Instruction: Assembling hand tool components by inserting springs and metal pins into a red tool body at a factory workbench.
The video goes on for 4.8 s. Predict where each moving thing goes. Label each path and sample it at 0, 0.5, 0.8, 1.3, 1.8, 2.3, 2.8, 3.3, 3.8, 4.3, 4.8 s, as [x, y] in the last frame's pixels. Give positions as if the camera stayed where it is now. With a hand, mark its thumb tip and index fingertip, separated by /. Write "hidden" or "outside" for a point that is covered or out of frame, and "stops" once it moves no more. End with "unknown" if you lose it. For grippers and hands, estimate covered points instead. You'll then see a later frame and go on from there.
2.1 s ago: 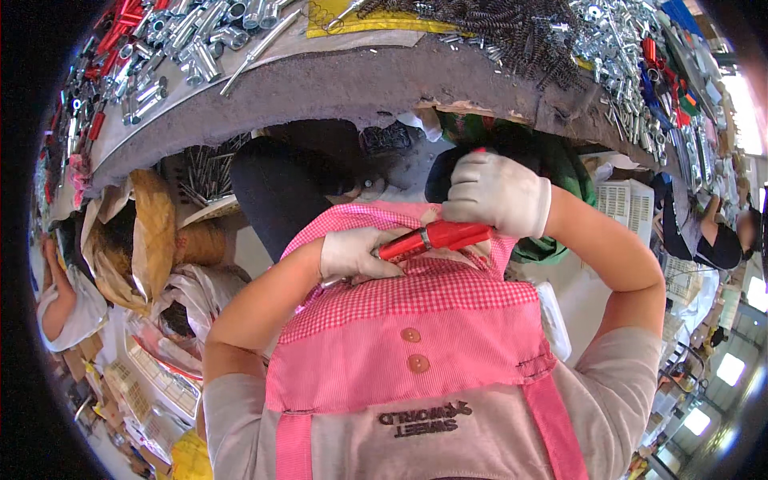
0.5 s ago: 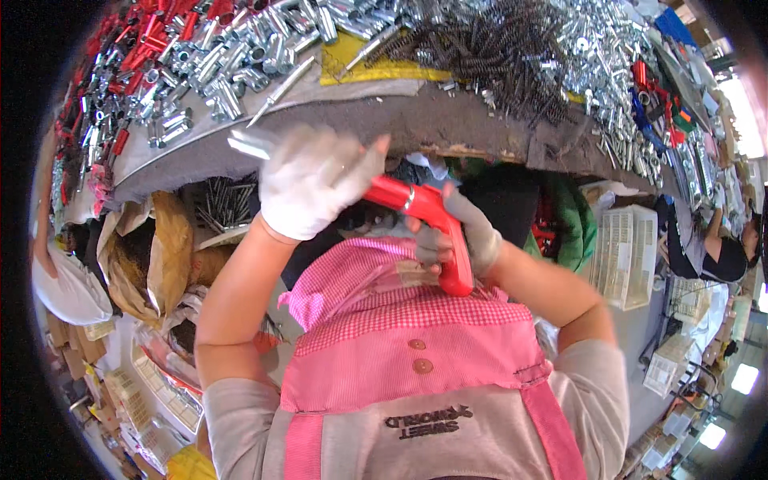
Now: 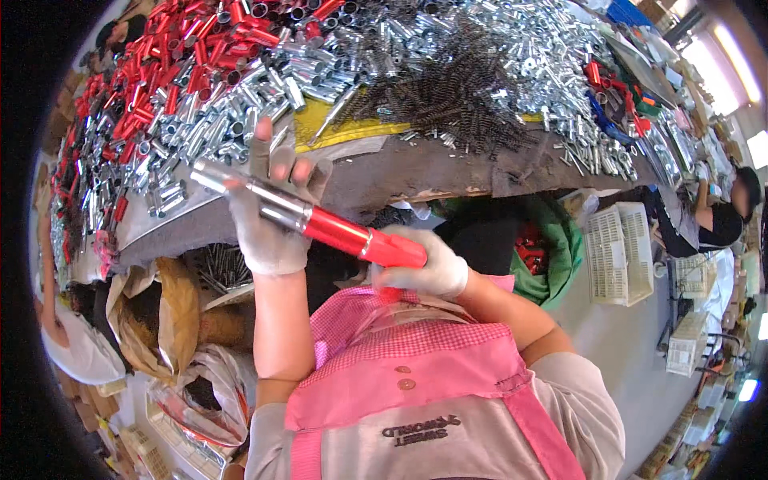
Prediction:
red pistol-grip tool with steel barrel: [330, 228] [358, 217] [373, 202] [366, 213] [391, 229] [381, 217] [381, 223] [367, 262] [366, 277] [366, 282] [370, 285]
small stepped steel nozzle: hidden hidden hidden hidden [469, 174] [407, 153] [420, 160] hidden hidden hidden hidden
silver threaded end cap: hidden hidden hidden hidden hidden hidden hidden [426, 222] [434, 240] [431, 250] [419, 232]
left hand: [233, 160]/[267, 119] [279, 166]/[297, 167] [325, 139]/[342, 155] [328, 162]/[348, 146] [419, 218]/[428, 201] [386, 202]/[399, 196] [394, 206]/[403, 201] [395, 262]/[401, 241] [396, 277]/[400, 255] [397, 285]/[401, 261] [391, 274]/[404, 267]
right hand: [381, 272]/[369, 255] [422, 259]/[379, 245] [422, 245]/[390, 231] [540, 126]/[549, 119] [496, 177]/[486, 163] [540, 50]/[544, 39] [531, 53]/[528, 36] [442, 224]/[411, 199] [450, 251]/[432, 188] [437, 240]/[422, 184] [425, 236]/[398, 196]

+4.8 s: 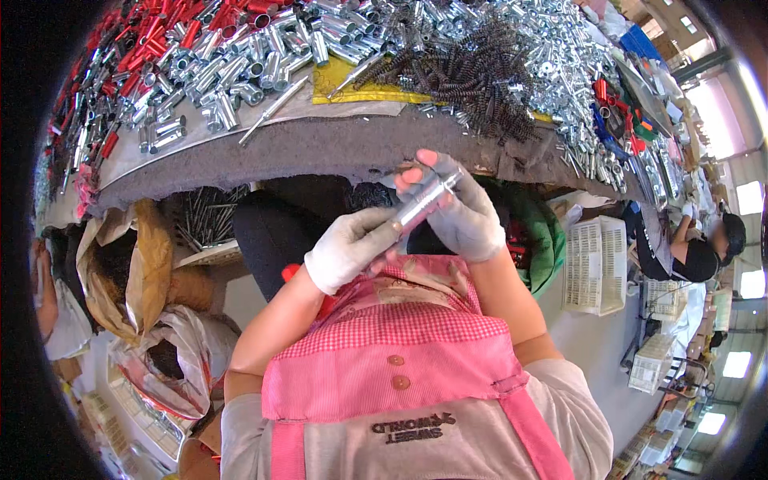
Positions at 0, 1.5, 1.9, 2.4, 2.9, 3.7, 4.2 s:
red pistol-grip tool with steel barrel: [374, 240] [367, 257] [384, 253] [409, 247] [442, 239] [438, 434] [486, 409]
left hand: [396, 233]/[407, 231] [354, 244]/[350, 247] [382, 238]/[373, 233] [367, 228]/[362, 225] [424, 232]/[423, 226] [466, 269]/[477, 262] [440, 223]/[443, 214]
right hand: [445, 193]/[420, 153] [370, 254]/[374, 243] [385, 258]/[386, 245] [370, 255]/[374, 245] [488, 269]/[477, 272] [446, 442]/[445, 441] [498, 405]/[503, 402]

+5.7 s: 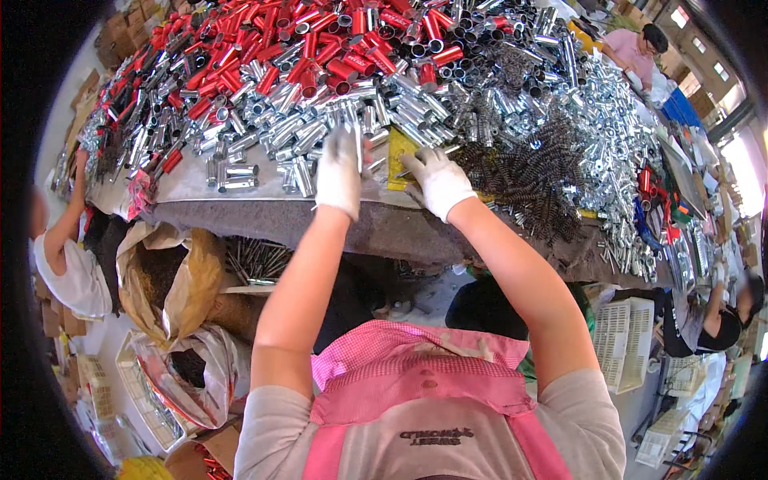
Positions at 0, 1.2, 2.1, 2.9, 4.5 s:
long steel piston rod: hidden [472, 206] [343, 234] [402, 234] [414, 216]
short silver sleeve: hidden [394, 223] [346, 271] [388, 243] [403, 221]
left hand: [349, 132]/[353, 130] [378, 223]/[387, 214] [333, 237]/[345, 225] [410, 225]/[416, 223] [417, 221]/[408, 207]
right hand: [415, 180]/[409, 161] [509, 207]/[527, 187] [390, 154]/[382, 131] [439, 220]/[429, 196] [501, 42]/[499, 35]

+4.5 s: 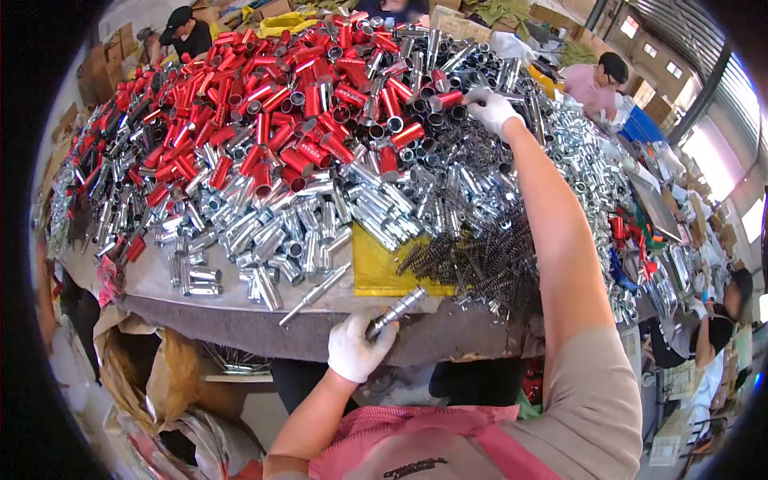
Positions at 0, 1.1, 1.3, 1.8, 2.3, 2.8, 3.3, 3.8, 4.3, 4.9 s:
long steel piston rod: [386, 319] [392, 372] [392, 393] [403, 418] [384, 396] [393, 403] [388, 398] hidden hidden hidden
short silver sleeve: [376, 328] [383, 375] [388, 395] [400, 421] [384, 399] [392, 405] [386, 400] hidden hidden hidden
slim silver inner tube: [407, 302] [415, 361] [415, 380] [421, 408] hidden hidden hidden hidden hidden hidden
slotted steel outer tube: hidden [446, 345] [438, 365] [441, 392] [411, 357] [419, 356] [412, 358] [278, 294] [379, 311] [437, 367]
red cylindrical sleeve: [446, 101] [446, 101] [446, 101] [446, 101] [446, 101] [446, 101] [446, 101] [377, 232] [463, 279] [476, 344]
left hand: [390, 325]/[380, 313] [408, 350]/[419, 349] [414, 367]/[430, 369] [428, 387]/[452, 387] [387, 364]/[408, 363] [396, 364]/[416, 361] [396, 379]/[401, 351] [298, 330]/[297, 288] [381, 336]/[367, 305] [436, 393]/[425, 367]
right hand: [467, 109]/[465, 100] [474, 318]/[466, 324] [455, 334]/[437, 334] [453, 362]/[429, 363] [495, 307]/[492, 301] [435, 366]/[434, 358] [411, 374]/[407, 358] [381, 259]/[377, 235] [477, 300]/[467, 293] [475, 379]/[481, 348]

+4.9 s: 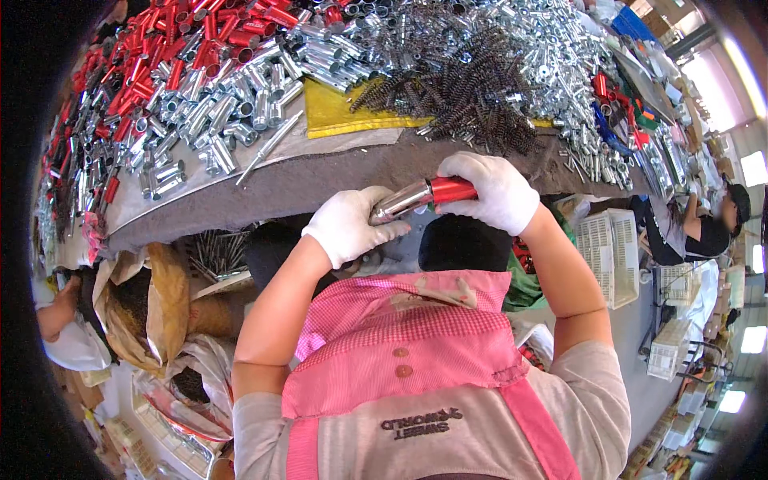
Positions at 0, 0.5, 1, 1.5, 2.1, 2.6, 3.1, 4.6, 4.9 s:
red cylindrical sleeve: [452, 190] [445, 237] [446, 211] [470, 268] [452, 257] [425, 253] [416, 292] [402, 312] [403, 313]
dark coil spring: hidden hidden [517, 176] [491, 266] [456, 253] [435, 242] hidden hidden hidden
red pistol-grip handle: hidden hidden hidden hidden hidden [521, 243] [480, 274] [443, 293] [449, 298]
left hand: [404, 230]/[390, 206] [436, 259]/[426, 219] [454, 247]/[445, 218] [468, 295]/[479, 251] [460, 277]/[454, 260] [432, 271]/[425, 251] [420, 313]/[416, 292] [412, 338]/[412, 316] [404, 330]/[406, 309]
right hand: [446, 210]/[448, 174] [458, 210]/[453, 200] [518, 179]/[516, 166] [489, 270]/[493, 263] [515, 237]/[512, 234] [524, 255]/[526, 247] [493, 294]/[480, 272] [451, 287]/[442, 279] [454, 302]/[445, 291]

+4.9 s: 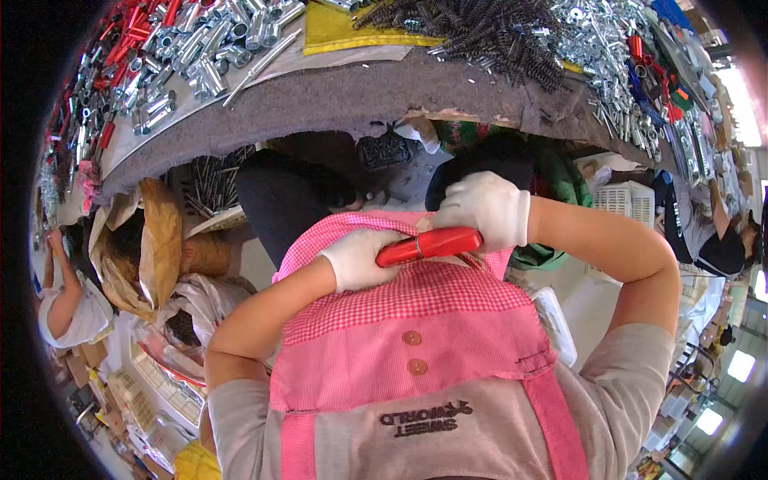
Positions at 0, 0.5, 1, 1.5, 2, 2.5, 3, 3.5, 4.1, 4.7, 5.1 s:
short silver sleeve: hidden [209, 62] [203, 85] [268, 27] [368, 36] [448, 99] [449, 118] [458, 139] [438, 121] [417, 123] [417, 118]
slotted steel outer tube: hidden [288, 90] [285, 120] [330, 71] [378, 90] [425, 138] [422, 156] [421, 153] [416, 154] [403, 162] [406, 160]
red cylindrical sleeve: [398, 252] [363, 129] [358, 152] [386, 113] [390, 146] [401, 179] [401, 189] [400, 186] [400, 183] [392, 198] [396, 199]
red pistol-grip handle: [452, 240] [431, 166] [436, 208] [442, 160] [406, 201] [387, 204] [385, 212] [333, 155] [385, 204] [385, 225] [390, 225]
small stepped steel nozzle: hidden hidden hidden hidden hidden hidden [581, 70] [502, 123] [459, 91] [429, 88] [428, 83]
left hand: [398, 272]/[403, 249] [260, 98]/[223, 66] [229, 67]/[260, 56] [315, 22]/[346, 32] [354, 66]/[389, 59] [433, 124]/[444, 116] [436, 136]/[445, 130] [445, 155]/[454, 139] [429, 133]/[443, 133] [408, 136]/[428, 135] [406, 133]/[428, 135]
right hand: [458, 245]/[449, 231] [418, 182]/[397, 153] [423, 191]/[380, 184] [409, 188]/[413, 141] [595, 80]/[601, 73] [588, 81]/[582, 71] [580, 79]/[580, 65] [511, 131]/[499, 115] [563, 69]/[571, 66] [575, 68]/[580, 67] [556, 61]/[566, 59]

